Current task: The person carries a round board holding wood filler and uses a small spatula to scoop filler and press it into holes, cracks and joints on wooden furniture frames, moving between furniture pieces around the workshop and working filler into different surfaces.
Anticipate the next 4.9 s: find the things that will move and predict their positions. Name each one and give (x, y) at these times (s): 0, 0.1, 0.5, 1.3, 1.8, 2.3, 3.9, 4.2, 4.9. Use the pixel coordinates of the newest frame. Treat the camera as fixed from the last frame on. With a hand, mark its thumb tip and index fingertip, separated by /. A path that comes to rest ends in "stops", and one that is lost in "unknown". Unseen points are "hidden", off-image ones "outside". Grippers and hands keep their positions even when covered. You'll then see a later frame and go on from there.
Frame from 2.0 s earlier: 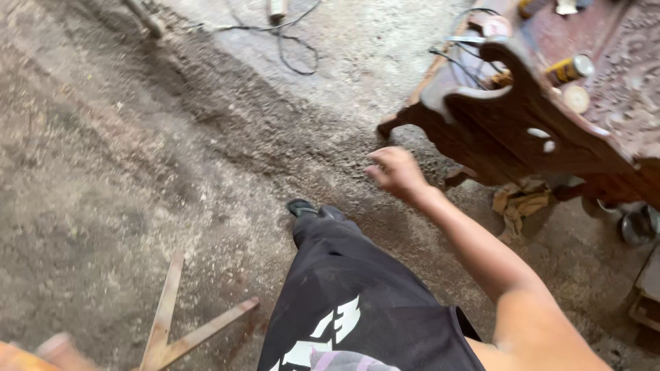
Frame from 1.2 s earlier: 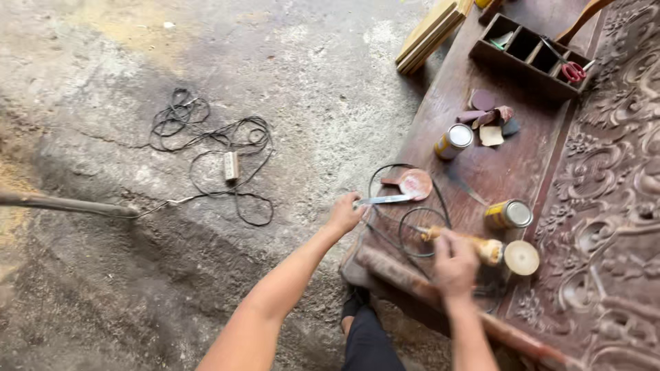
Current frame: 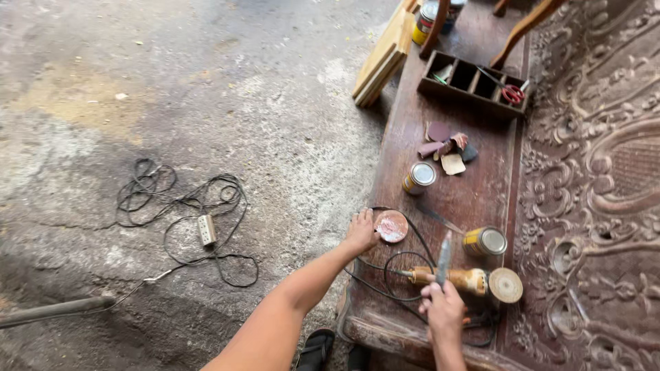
round wooden filler board with handle: (391, 227) (391, 226) (394, 226) outside outside hidden hidden hidden hidden
narrow metal spatula: (442, 265) (459, 292) outside outside hidden hidden hidden hidden hidden
left hand: (384, 232)/(378, 209) (379, 235)/(377, 218) (389, 239)/(379, 238) outside outside outside unknown
right hand: (433, 286)/(429, 278) (450, 319)/(445, 309) outside outside outside unknown

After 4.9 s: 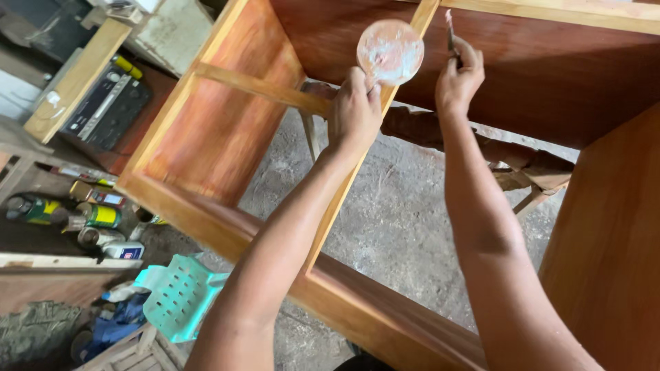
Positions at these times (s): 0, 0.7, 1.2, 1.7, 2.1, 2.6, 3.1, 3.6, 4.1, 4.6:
round wooden filler board with handle: (390, 54) (392, 70) (391, 72) (392, 71) (392, 75) (389, 74) (390, 74) (386, 73) stops
narrow metal spatula: (453, 43) (439, 50) (444, 57) (445, 57) (445, 61) (446, 64) (447, 67) hidden hidden hidden
left hand: (375, 85)/(363, 85) (376, 109)/(363, 102) (375, 109)/(364, 102) (375, 107)/(363, 100) (375, 110)/(363, 99) (373, 110)/(361, 101) stops
right hand: (456, 54)/(454, 40) (433, 54)/(440, 39) (439, 58)/(446, 42) (439, 59)/(446, 42) (440, 60)/(446, 53) unknown

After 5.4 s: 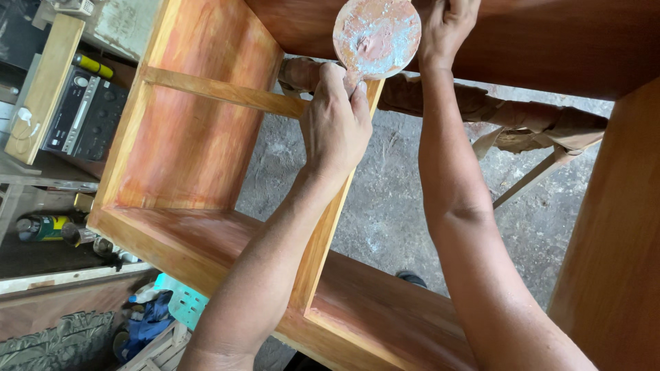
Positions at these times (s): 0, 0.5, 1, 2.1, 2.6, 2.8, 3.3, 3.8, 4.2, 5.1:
round wooden filler board with handle: (377, 38) (373, 34) (376, 34) (159, 207) (116, 178) (85, 134) (104, 85) (97, 95) (115, 133) (158, 94)
narrow metal spatula: hidden hidden hidden (180, 232) (160, 205) (176, 134) (197, 101) (132, 10) (196, 156) (166, 136)
left hand: (361, 88)/(344, 79) (358, 87)/(344, 78) (364, 78)/(349, 74) (165, 240)/(146, 237) (120, 217)/(102, 215) (99, 174)/(86, 176) (118, 128)/(102, 124) (108, 137)/(97, 134) (109, 163)/(100, 157) (137, 111)/(135, 103)
right hand: outside outside outside (193, 241)/(162, 233) (183, 204)/(160, 202) (197, 149)/(179, 140) (202, 104)/(199, 101) (147, 31)/(145, 32) (184, 133)/(196, 131) (166, 109)/(171, 118)

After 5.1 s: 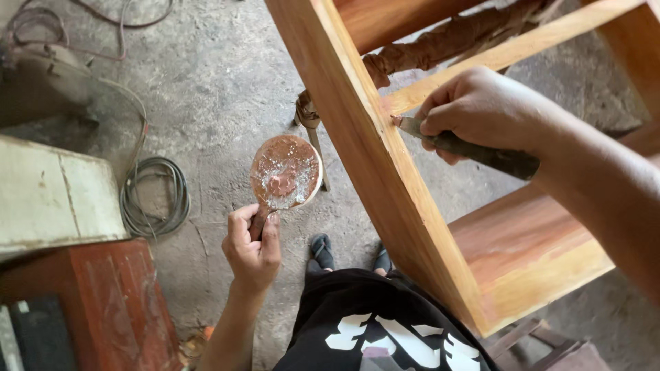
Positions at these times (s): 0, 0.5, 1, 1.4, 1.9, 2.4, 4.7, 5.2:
round wooden filler board with handle: (287, 173) (285, 114) (281, 127) (310, 111) outside (450, 23) (435, 43) (435, 40)
narrow metal spatula: (464, 147) (471, 173) (452, 173) (434, 149) (487, 140) outside hidden hidden
left hand: (272, 216)/(259, 210) (270, 169)/(255, 162) (267, 180)/(252, 171) (290, 162)/(276, 151) (351, 38)/(343, 18) (399, 53)/(403, 27) (384, 65)/(384, 38) (384, 64)/(384, 38)
right hand: (426, 126)/(425, 139) (449, 155)/(444, 159) (425, 139)/(423, 154) (442, 151)/(432, 148) (492, 154)/(491, 147) outside unknown

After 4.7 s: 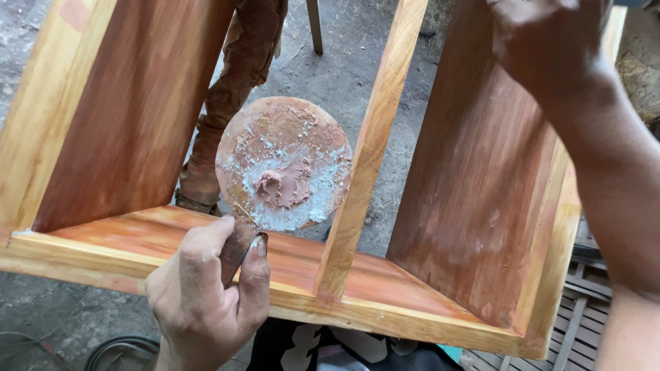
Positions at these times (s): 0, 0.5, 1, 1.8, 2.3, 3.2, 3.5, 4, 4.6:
round wooden filler board with handle: (284, 165) (281, 163) (288, 159) (141, 42) outside outside (12, 142) (26, 140) (31, 134)
narrow metal spatula: hidden hidden (598, 22) outside outside outside outside outside outside
left hand: (257, 240)/(229, 222) (257, 240)/(229, 222) (264, 237)/(237, 223) (107, 126)/(72, 123) outside outside outside outside outside

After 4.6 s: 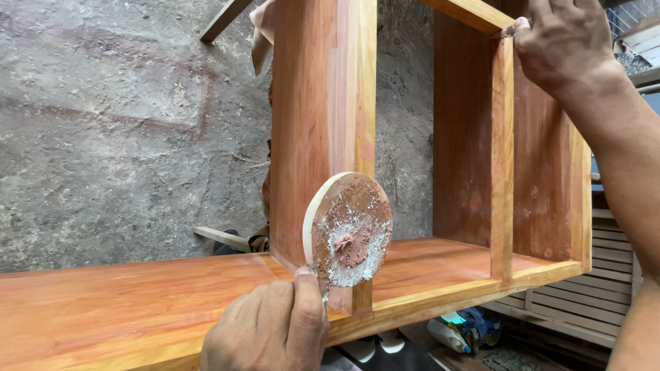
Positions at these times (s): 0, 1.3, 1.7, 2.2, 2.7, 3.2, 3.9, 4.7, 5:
round wooden filler board with handle: (349, 231) (354, 232) (349, 231) (347, 228) (346, 229) (336, 220) (508, 239) (512, 218) (510, 214)
narrow metal spatula: (511, 30) (525, 34) (521, 20) (503, 31) (507, 66) (511, 104) (553, 275) (586, 257) (612, 137)
left hand: (308, 295)/(303, 269) (318, 295)/(305, 271) (314, 295)/(305, 269) (311, 293)/(303, 268) (311, 291)/(301, 267) (305, 280)/(291, 259) (458, 269)/(463, 261) (476, 254)/(478, 252) (487, 255)/(488, 261)
right hand: (525, 27)/(540, 29) (530, 39)/(537, 43) (538, 25)/(537, 26) (524, 23)/(537, 27) (509, 35)/(517, 37) (537, 113)/(526, 108) (559, 283)/(574, 282) (590, 257)/(595, 251) (636, 155)/(631, 150)

